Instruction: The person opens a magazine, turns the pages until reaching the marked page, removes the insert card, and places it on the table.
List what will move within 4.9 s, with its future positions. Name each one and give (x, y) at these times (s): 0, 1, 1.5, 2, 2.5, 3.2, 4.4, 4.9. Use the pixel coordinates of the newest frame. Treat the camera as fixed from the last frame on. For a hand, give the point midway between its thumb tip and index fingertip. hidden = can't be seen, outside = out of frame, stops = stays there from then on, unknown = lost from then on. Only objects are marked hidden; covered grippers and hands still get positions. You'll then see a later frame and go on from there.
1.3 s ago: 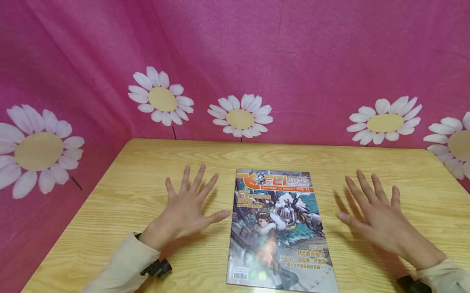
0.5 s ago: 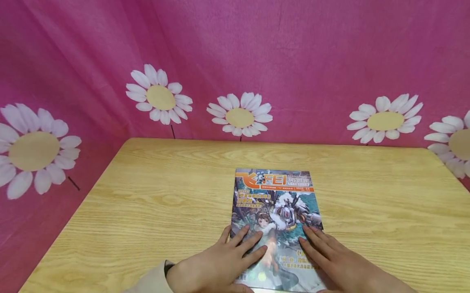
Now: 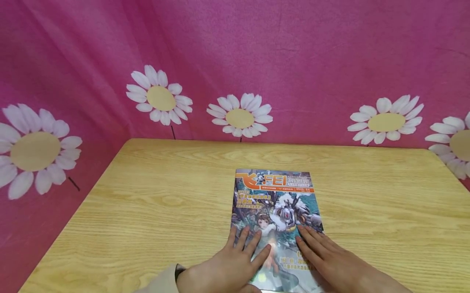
right hand: (300, 260) (303, 262) (304, 263) (303, 268) (305, 260) (318, 221) (318, 227) (315, 231)

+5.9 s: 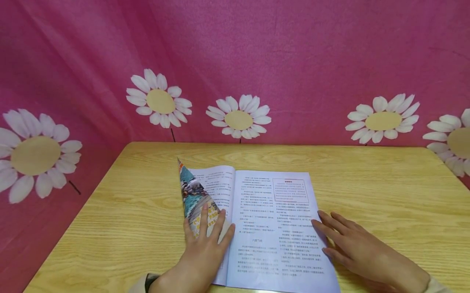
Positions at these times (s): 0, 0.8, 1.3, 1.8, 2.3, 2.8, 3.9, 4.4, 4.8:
magazine with illustrated cover: (251, 226) (235, 226) (234, 227) (234, 227) (236, 226) (240, 225) stops
left hand: (228, 237) (227, 241) (235, 237) (237, 232) (243, 230) (248, 233) (265, 267) stops
right hand: (315, 235) (314, 236) (312, 239) (312, 240) (308, 251) (309, 260) (312, 264) stops

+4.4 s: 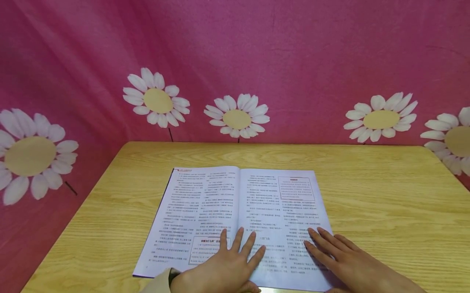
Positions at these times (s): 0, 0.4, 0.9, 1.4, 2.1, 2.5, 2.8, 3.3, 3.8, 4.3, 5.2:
left hand: (265, 264) (265, 265) (265, 265) (265, 264) (267, 266) (269, 265) (273, 265) (269, 254) (268, 247) (268, 250) (276, 265)
right hand: (311, 264) (310, 263) (309, 263) (309, 263) (309, 264) (311, 270) (311, 260) (311, 249) (308, 262) (309, 254) (309, 244)

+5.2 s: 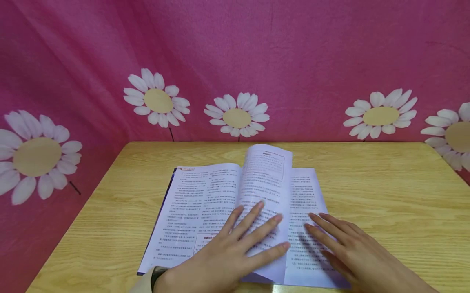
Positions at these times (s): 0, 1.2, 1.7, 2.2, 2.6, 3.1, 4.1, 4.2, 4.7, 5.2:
left hand: (277, 260) (201, 240) (194, 242) (205, 247) (232, 253) (247, 278) (250, 264) (250, 263) (254, 265) (257, 263)
right hand: (310, 240) (310, 248) (310, 249) (310, 260) (310, 281) (313, 282) (325, 263) (324, 264) stops

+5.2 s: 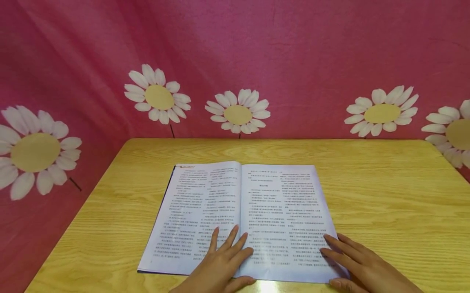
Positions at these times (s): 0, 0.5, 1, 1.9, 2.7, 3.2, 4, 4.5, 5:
left hand: (258, 260) (266, 258) (267, 261) (274, 256) (275, 245) (269, 235) (253, 226) (233, 221) (218, 234)
right hand: (321, 262) (322, 262) (321, 261) (323, 254) (328, 249) (327, 249) (320, 251) stops

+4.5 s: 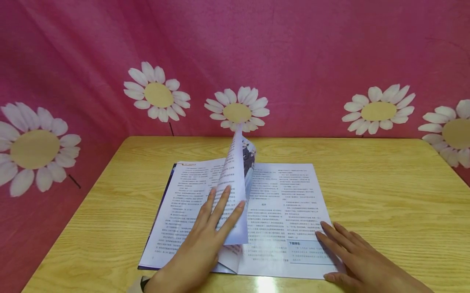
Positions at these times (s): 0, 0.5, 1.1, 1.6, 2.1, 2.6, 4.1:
left hand: (232, 219) (217, 231) (214, 241) (213, 245) (216, 244) (240, 257) (273, 260)

